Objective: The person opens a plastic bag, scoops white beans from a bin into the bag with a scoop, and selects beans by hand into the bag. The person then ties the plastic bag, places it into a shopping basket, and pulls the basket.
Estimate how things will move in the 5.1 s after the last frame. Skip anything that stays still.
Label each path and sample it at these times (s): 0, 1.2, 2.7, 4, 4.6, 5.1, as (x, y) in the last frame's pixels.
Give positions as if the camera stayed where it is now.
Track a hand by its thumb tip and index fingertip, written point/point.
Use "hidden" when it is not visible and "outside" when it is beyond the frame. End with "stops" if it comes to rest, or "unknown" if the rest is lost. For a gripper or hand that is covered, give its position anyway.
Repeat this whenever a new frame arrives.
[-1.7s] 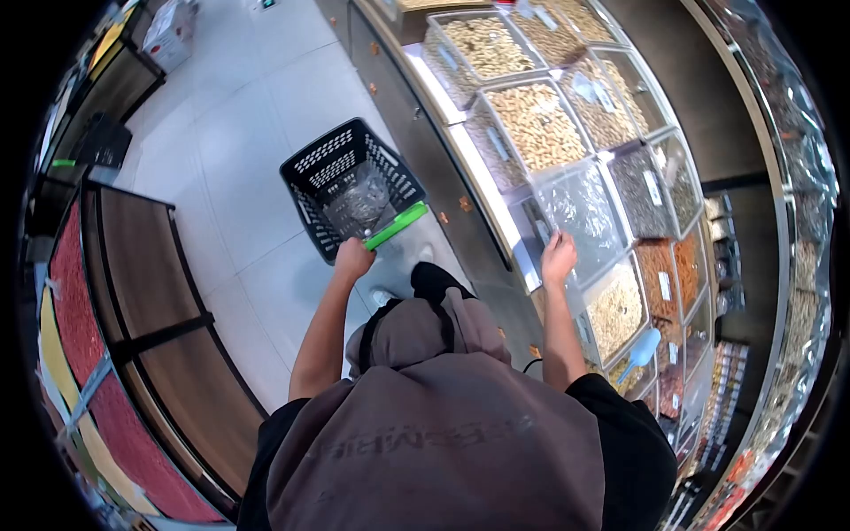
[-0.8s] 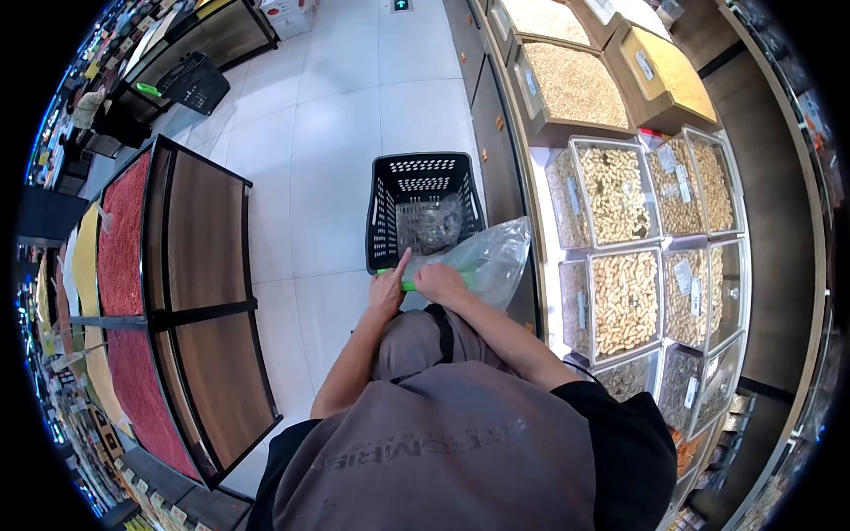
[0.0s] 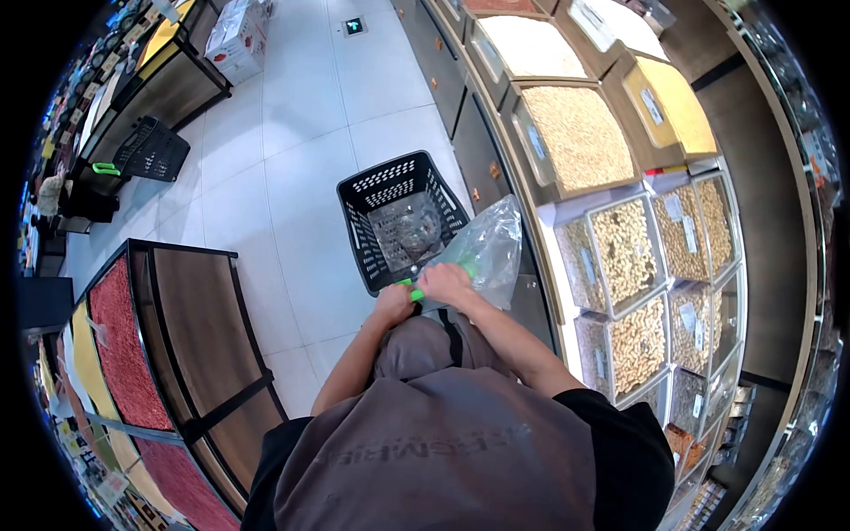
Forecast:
black shopping basket with green handle: (402, 223) (351, 53) outside outside outside outside
clear plastic bag: (483, 252) (396, 69) outside outside outside outside
left hand: (411, 300)/(411, 297) (339, 115)/(338, 117) outside outside outside outside
right hand: (422, 277)/(432, 281) (344, 89)/(353, 97) outside outside outside outside

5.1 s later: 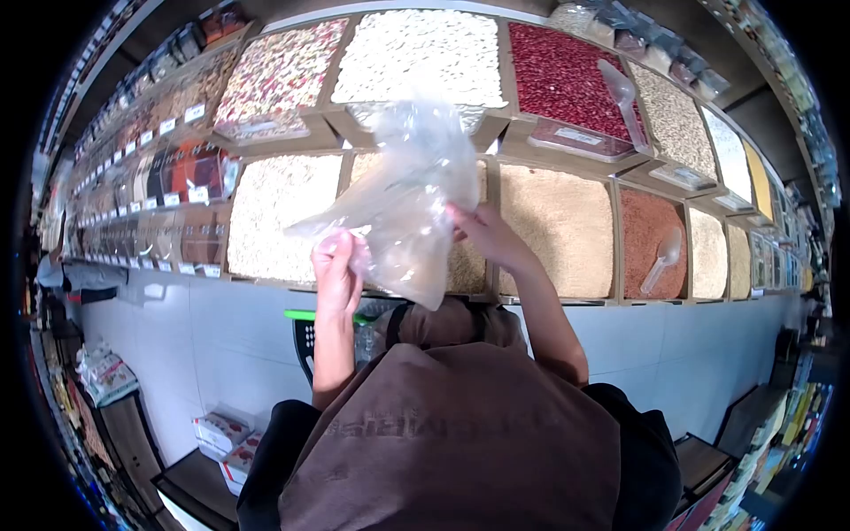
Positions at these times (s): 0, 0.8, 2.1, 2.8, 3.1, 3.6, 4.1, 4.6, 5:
clear plastic bag: (402, 206) (297, 210) (340, 213) stops
translucent plastic scoop: (622, 98) (619, 89) (574, 80) (479, 211) (477, 233) (495, 210) stops
left hand: (347, 238)/(349, 232) (257, 221)/(274, 184) (422, 178)/(406, 174) (400, 180)/(398, 185) (401, 183)/(398, 186) (488, 229)/(471, 216) (479, 242)/(475, 235) (463, 224)/(467, 222) (461, 229)/(464, 228)
right hand: (445, 208)/(439, 209) (625, 119)/(638, 116) (585, 132)/(596, 131) (516, 208)/(525, 192) (505, 220)/(506, 189) (543, 188)/(545, 184) (531, 170)/(534, 172) (544, 170)/(547, 170) (599, 99)/(607, 80)

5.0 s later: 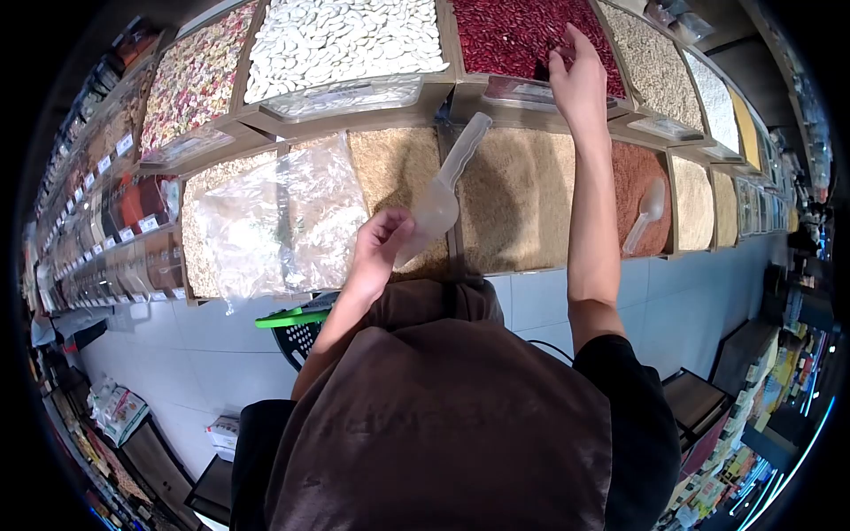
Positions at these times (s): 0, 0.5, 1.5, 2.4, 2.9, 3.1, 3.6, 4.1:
clear plastic bag: (282, 220) (282, 220) (282, 220) (282, 220) (273, 225) (274, 217) (262, 197) (261, 205)
translucent plastic scoop: (438, 199) (438, 174) (506, 129) (522, 102) (442, 52) (418, 44) (393, 25) (397, 30)
left hand: (409, 224)/(413, 222) (343, 183)/(346, 177) (492, 236)/(468, 195) (395, 200)/(375, 167) (326, 202)/(318, 190) (288, 202)/(279, 192) (213, 215)/(207, 201) (203, 219)/(193, 207)
right hand: (566, 49)/(576, 25) (505, 185)/(515, 179) (517, 193)/(523, 217) (545, 178)/(523, 196) (508, 69)/(526, 63) (485, 37)/(487, 21) (408, 33)/(430, 28) (408, 40)/(435, 42)

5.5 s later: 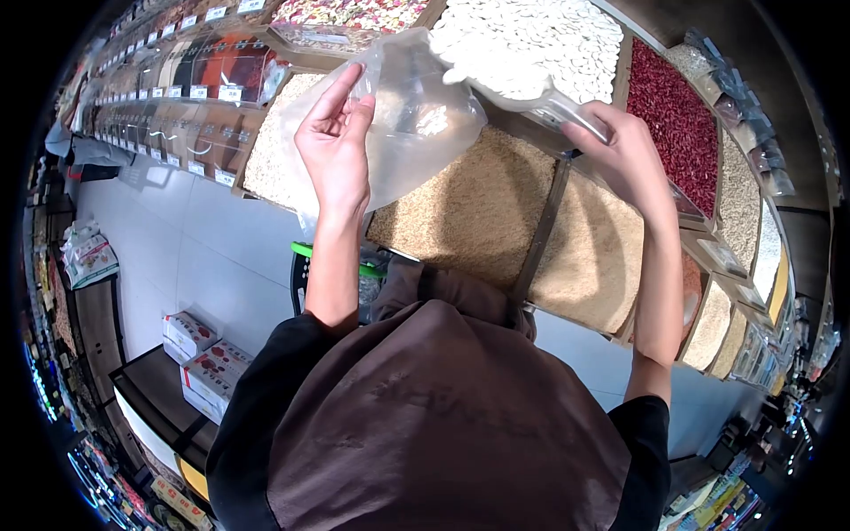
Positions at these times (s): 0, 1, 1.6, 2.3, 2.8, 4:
clear plastic bag: (396, 122) (409, 131) (414, 138) (422, 138) (420, 136) (343, 163)
translucent plastic scoop: (511, 85) (608, 75) (580, 61) (597, 55) (571, 78) (399, 144)
scoopful of white beans: (494, 66) hidden hidden (592, 37) (554, 58) (369, 166)
left hand: (372, 97)/(353, 68) (331, 123)/(343, 97) (350, 134)/(363, 97) (380, 129)/(375, 84) (388, 119)/(360, 69) (316, 138)/(284, 103)
right hand: (565, 126)/(576, 131) (652, 81)/(680, 99) (581, 70)/(599, 85) (614, 91)/(625, 103) (609, 127)/(616, 129) (450, 172)/(467, 161)

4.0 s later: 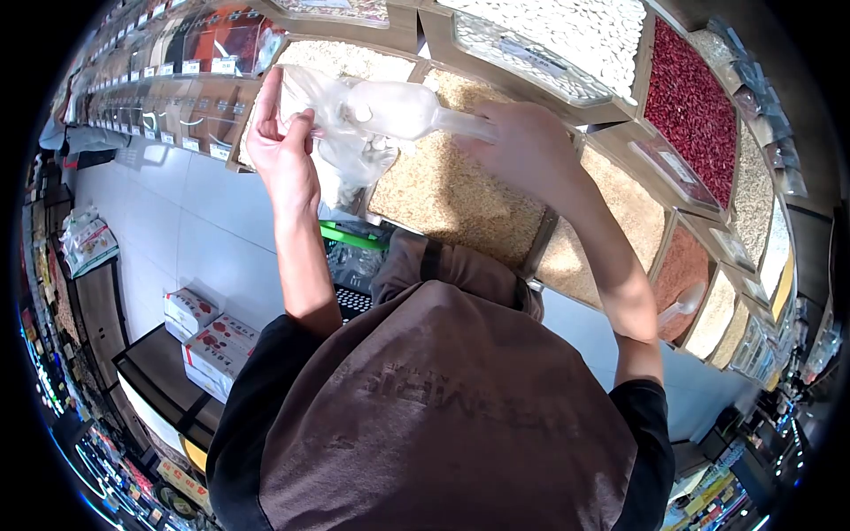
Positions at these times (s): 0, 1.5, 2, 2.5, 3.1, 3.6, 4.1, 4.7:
clear plastic bag: (343, 133) (340, 131) (325, 137) (313, 125) (317, 145) (317, 145) (315, 163) (320, 169)
translucent plastic scoop: (405, 112) (626, 32) (614, 23) stops
scoopful of white beans: (372, 135) (390, 117) (390, 117) (390, 117) (390, 117) (377, 122) (392, 112) (390, 116)
left hand: (312, 106)/(276, 70) (288, 117)/(255, 87) (270, 138)/(244, 111) (237, 117)/(224, 112) (356, 180)/(338, 154) (305, 161)/(289, 162) (400, 136)/(393, 114) (381, 132)/(373, 127)
right hand: (462, 143)/(481, 132) (632, 62)/(651, 71) (451, 83)/(451, 80) (430, 88)/(434, 83) (411, 110)/(410, 111) (408, 112)/(408, 96) (413, 133)/(411, 111) (403, 130)/(402, 115)

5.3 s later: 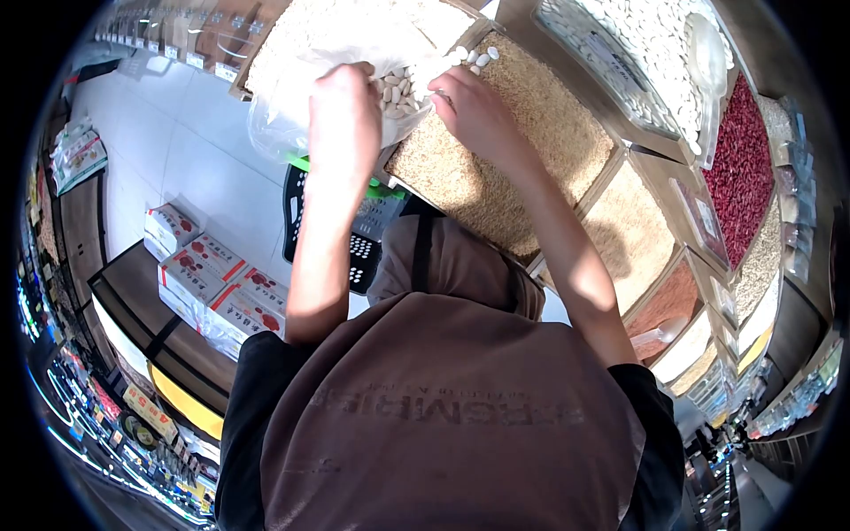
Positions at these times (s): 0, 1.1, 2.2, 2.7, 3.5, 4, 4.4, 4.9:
clear plastic bag: (339, 104) (343, 106) (377, 106) (352, 114) (353, 98) (360, 108) (366, 111) (369, 109)
scoopful of white beans: (412, 88) (393, 87) (413, 96) hidden hidden (400, 102) (404, 107) (400, 115)
left hand: (372, 86)/(371, 72) (295, 84)/(263, 32) (348, 135)/(328, 103) (321, 67)/(310, 64) (386, 138)/(382, 112) (354, 144)/(356, 141) (348, 135)/(341, 130) (365, 134)/(346, 88)
right hand: (437, 97)/(438, 84) (383, 101)/(387, 63) (415, 71)/(418, 73) (329, 107)/(329, 106) (401, 97)/(388, 67) (413, 84)/(399, 68) (415, 84)/(416, 75) (394, 83)/(388, 71)

